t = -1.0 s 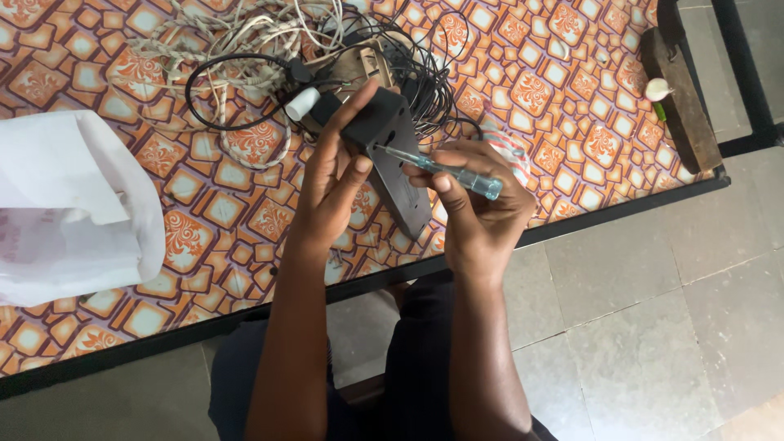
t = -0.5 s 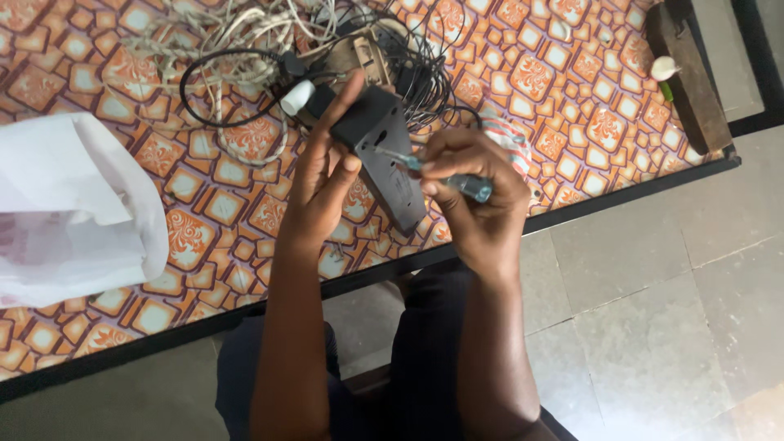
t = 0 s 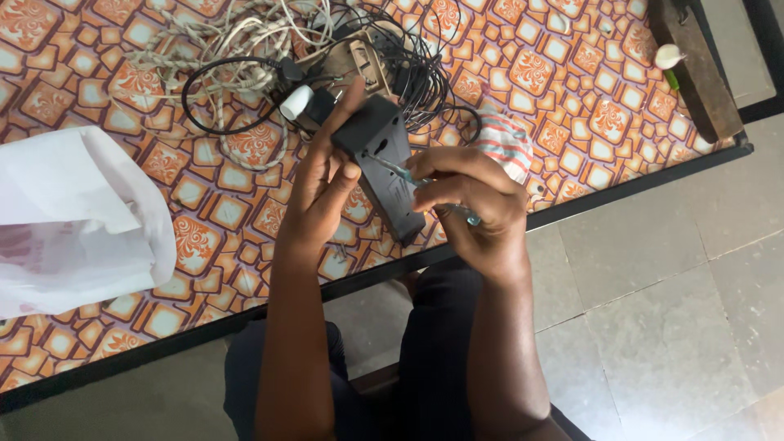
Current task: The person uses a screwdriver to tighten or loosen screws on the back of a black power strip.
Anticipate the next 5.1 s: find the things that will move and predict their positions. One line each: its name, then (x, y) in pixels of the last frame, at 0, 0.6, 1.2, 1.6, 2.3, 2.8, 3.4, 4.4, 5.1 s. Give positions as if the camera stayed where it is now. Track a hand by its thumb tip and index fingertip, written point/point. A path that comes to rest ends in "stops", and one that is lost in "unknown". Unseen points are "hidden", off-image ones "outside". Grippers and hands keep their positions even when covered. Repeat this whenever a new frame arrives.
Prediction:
translucent blue screwdriver: (425, 187) (434, 170) (427, 170) (426, 172) (427, 172) (425, 174) (436, 174) stops
left hand: (354, 172)/(354, 102) (354, 169)/(352, 98) (353, 169)/(351, 100) (353, 171)/(352, 103) (358, 176)/(356, 108) (358, 173)/(355, 106) (367, 180)/(367, 112) stops
right hand: (425, 197)/(420, 199) (448, 176)/(441, 159) (439, 171)/(443, 169) (424, 186)/(440, 168) (418, 170)/(431, 165) (418, 171)/(431, 169) (435, 170)/(441, 176) (431, 184)/(443, 176) (438, 171)/(443, 166)

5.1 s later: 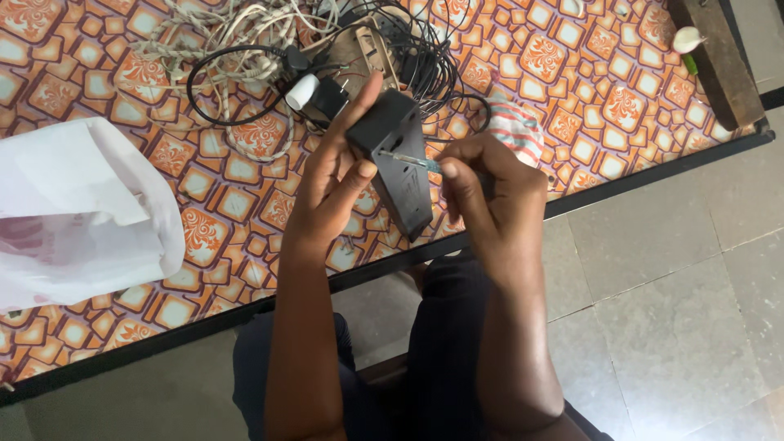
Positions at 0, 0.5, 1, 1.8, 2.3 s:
translucent blue screwdriver: (441, 168) (429, 169) (422, 168) (453, 168) (448, 170)
right hand: (443, 160)/(448, 155) (421, 168)/(433, 170) (412, 164)/(427, 165) (453, 162)/(456, 161) (439, 170)/(454, 158)

